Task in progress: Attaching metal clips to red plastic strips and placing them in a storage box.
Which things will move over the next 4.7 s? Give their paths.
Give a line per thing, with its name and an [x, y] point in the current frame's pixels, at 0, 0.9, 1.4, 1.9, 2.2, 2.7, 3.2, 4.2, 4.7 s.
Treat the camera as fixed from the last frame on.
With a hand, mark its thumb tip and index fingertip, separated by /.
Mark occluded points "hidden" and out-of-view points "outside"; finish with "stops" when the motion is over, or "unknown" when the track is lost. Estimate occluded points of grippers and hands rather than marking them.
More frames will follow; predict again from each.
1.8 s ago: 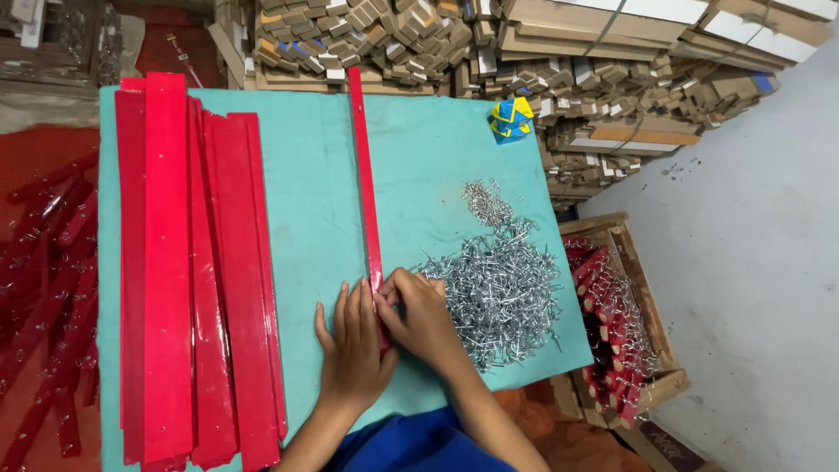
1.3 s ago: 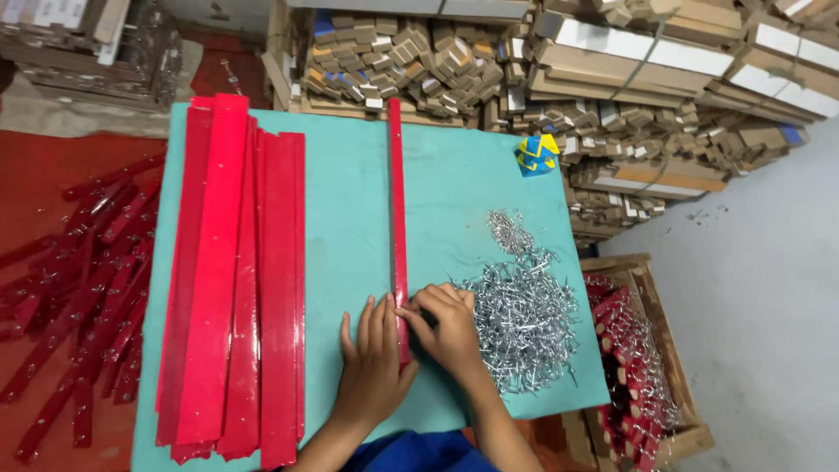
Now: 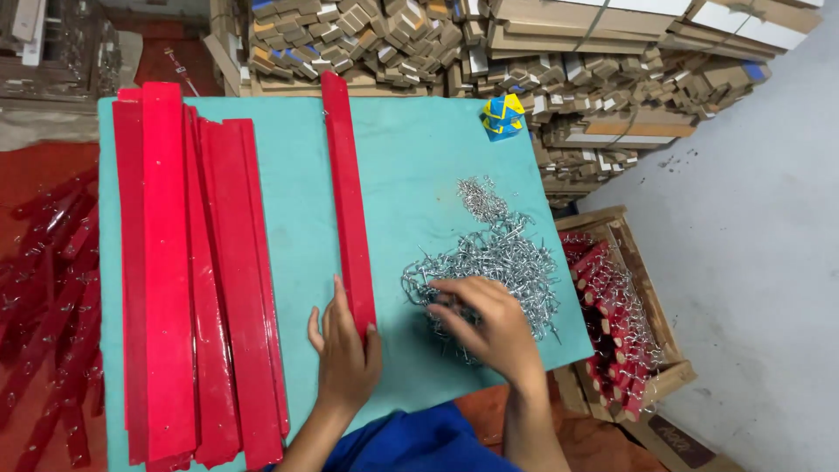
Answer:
metal hook clip: hidden [496, 266] [430, 302] [405, 308] [395, 299] [378, 311] [380, 308] [378, 307] [373, 322]
metal hook clip: hidden hidden [414, 312] [382, 307] [356, 309] [339, 327] stops
left hand: [370, 326]/[338, 281] [387, 331]/[355, 285] [421, 338]/[412, 302] [381, 316]/[384, 301] [355, 317]/[360, 305] [339, 334]/[352, 317] [339, 335]/[353, 316] [337, 337]/[355, 313] [342, 338]/[360, 310]
right hand: [431, 314]/[430, 287] [494, 265]/[494, 265] [440, 302]/[438, 306] [404, 314]/[408, 281] [404, 302]/[402, 296] [384, 313]/[388, 305] [387, 308]/[389, 305] [385, 309]/[389, 306] [374, 321]/[374, 321]

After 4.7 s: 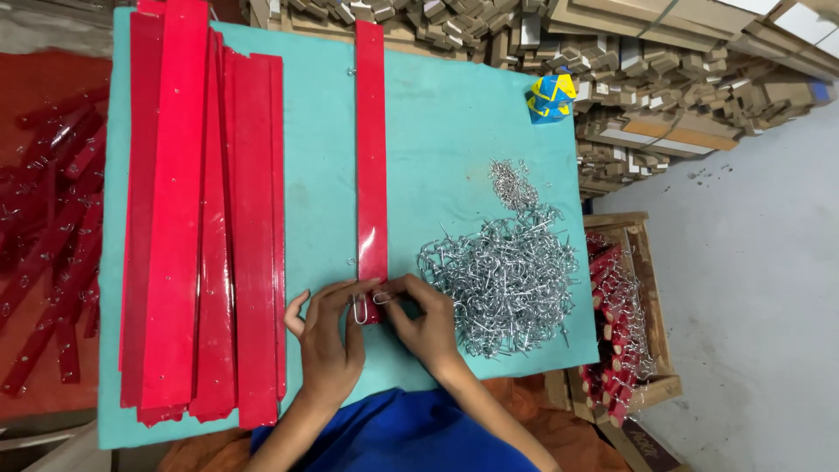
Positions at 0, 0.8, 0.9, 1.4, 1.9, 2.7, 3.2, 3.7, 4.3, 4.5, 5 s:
red plastic strip: [371, 172] [372, 183] [370, 184] [370, 187] [371, 185] [372, 180] [371, 182] [379, 200] stops
metal hook clip: [383, 298] [383, 321] stops
metal hook clip: [359, 308] [384, 283] [400, 272] [392, 241] [392, 238] [379, 225] [382, 248] stops
metal hook clip: hidden hidden hidden hidden hidden hidden [490, 230] [517, 196] [394, 198] [405, 188] [402, 180]
left hand: [349, 310]/[372, 284] [372, 288]/[370, 274] [376, 288]/[363, 250] [409, 321]/[374, 267] [402, 318]/[376, 263] [397, 313]/[358, 255] [388, 317]/[355, 258] [396, 336]/[363, 273] [423, 332]/[360, 260] stops
right hand: [383, 296]/[384, 296] [388, 277]/[370, 260] [393, 255]/[378, 250] [391, 229]/[396, 242] [392, 228]/[398, 243] [374, 230]/[382, 236] [484, 238]/[500, 225] [525, 200]/[518, 201] [396, 211]/[404, 198] [398, 202]/[392, 191] [409, 179]/[400, 179]

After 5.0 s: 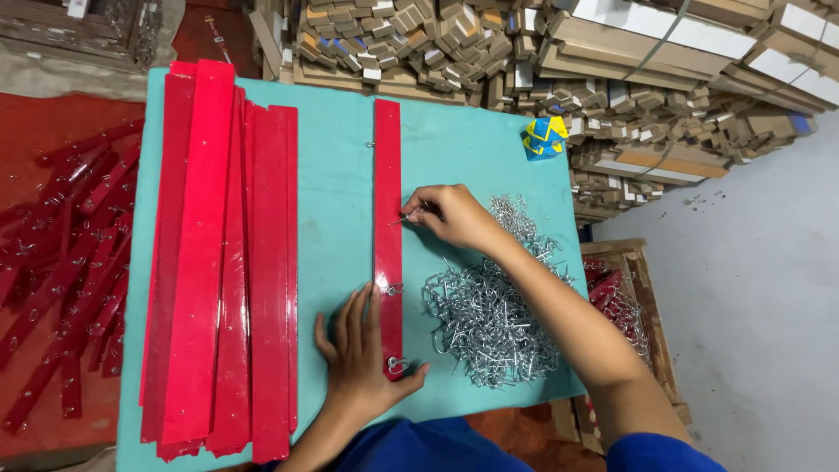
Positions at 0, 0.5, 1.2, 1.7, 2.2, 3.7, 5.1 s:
metal hook clip: [408, 216] [405, 218] [389, 215] hidden hidden [393, 219] [393, 219]
metal hook clip: hidden hidden hidden hidden hidden [456, 234] [400, 155]
metal hook clip: hidden hidden hidden hidden hidden [448, 240] [424, 199]
left hand: [430, 362]/[375, 292] [429, 364]/[378, 293] [430, 363]/[378, 294] [430, 365]/[378, 294] [429, 367]/[378, 293] [408, 356]/[380, 293] [405, 355]/[376, 294]
right hand: [415, 215]/[406, 216] [413, 214]/[411, 216] [400, 217]/[399, 222] [407, 216]/[395, 219] [412, 220]/[397, 224] [467, 220]/[455, 228] [405, 159]/[401, 154]

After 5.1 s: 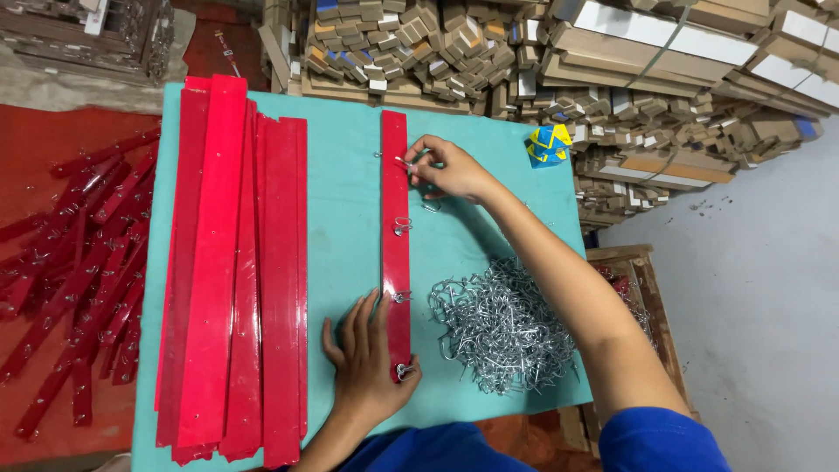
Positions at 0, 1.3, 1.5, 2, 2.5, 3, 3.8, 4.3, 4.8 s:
metal hook clip: [408, 164] [386, 162] [381, 156] [399, 153] [409, 154] [400, 167] [401, 163] stops
right hand: [412, 167]/[408, 162] [394, 172]/[404, 181] [398, 176]/[400, 181] [404, 178]/[398, 179] [400, 172]/[419, 165] [419, 171]/[408, 174] [412, 169]/[410, 174] [397, 168]/[412, 170] [402, 168]/[409, 180]

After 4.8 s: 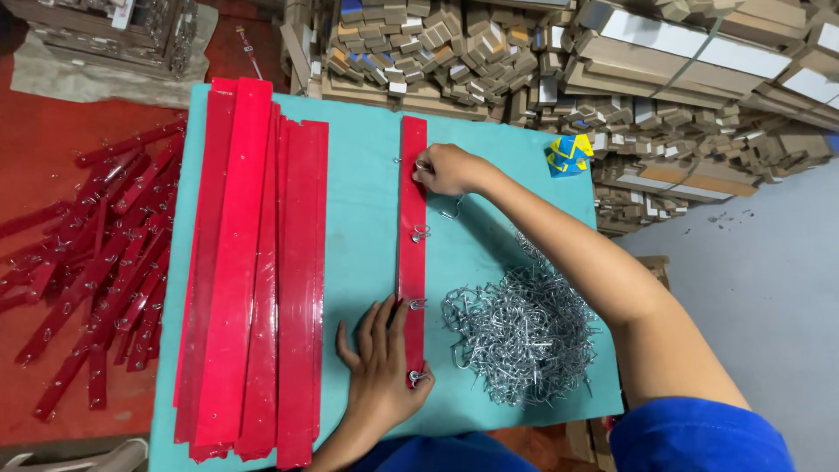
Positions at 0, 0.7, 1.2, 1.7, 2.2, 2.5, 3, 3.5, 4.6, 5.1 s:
red plastic strip: [413, 250] [412, 252] [413, 253] [414, 254] [415, 252] [414, 250] [414, 250] [415, 255] [412, 251] [429, 240]
metal hook clip: [452, 210] [452, 210] [443, 208] [440, 126] [437, 122] [435, 122] [431, 114] [424, 120] [429, 116] [463, 86]
left hand: [425, 367]/[406, 305] [423, 368]/[403, 307] [422, 369]/[402, 307] [426, 365]/[408, 312] [425, 363]/[406, 309] [424, 365]/[406, 308] [426, 366]/[407, 307] [428, 370]/[411, 307] [420, 374]/[412, 308] [421, 373]/[426, 316]
right hand: [420, 174]/[426, 186] [398, 180]/[429, 179] [460, 214]/[446, 205] [432, 127]/[451, 129] [431, 125]/[436, 124] [429, 124]/[435, 123] [437, 119]/[433, 124] [430, 129]/[427, 127] [430, 101]/[432, 113] [470, 74]/[477, 62]

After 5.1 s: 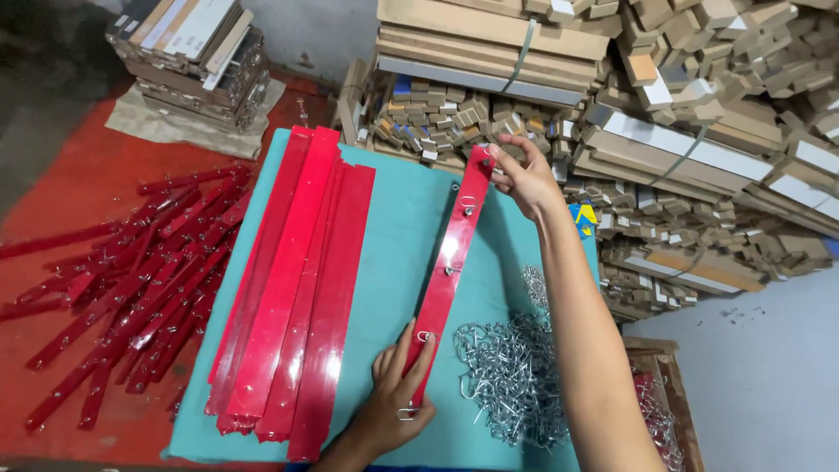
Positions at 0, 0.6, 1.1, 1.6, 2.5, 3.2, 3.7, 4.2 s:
red plastic strip: [446, 275] [484, 285] [570, 339] [753, 462] [703, 384] [642, 372] [650, 370] [641, 377]
left hand: [424, 399]/[436, 340] [432, 411]/[456, 357] [467, 449]/[527, 415] outside/[691, 445] [684, 392]/[669, 362] [620, 378]/[607, 351] [620, 375]/[612, 347] [612, 391]/[609, 368]
right hand: [494, 147]/[500, 140] [530, 253]/[515, 237] [581, 331]/[588, 303] outside/[811, 469] [733, 382]/[710, 386] [643, 387]/[639, 381] [653, 395]/[647, 388] [643, 390]/[637, 384]

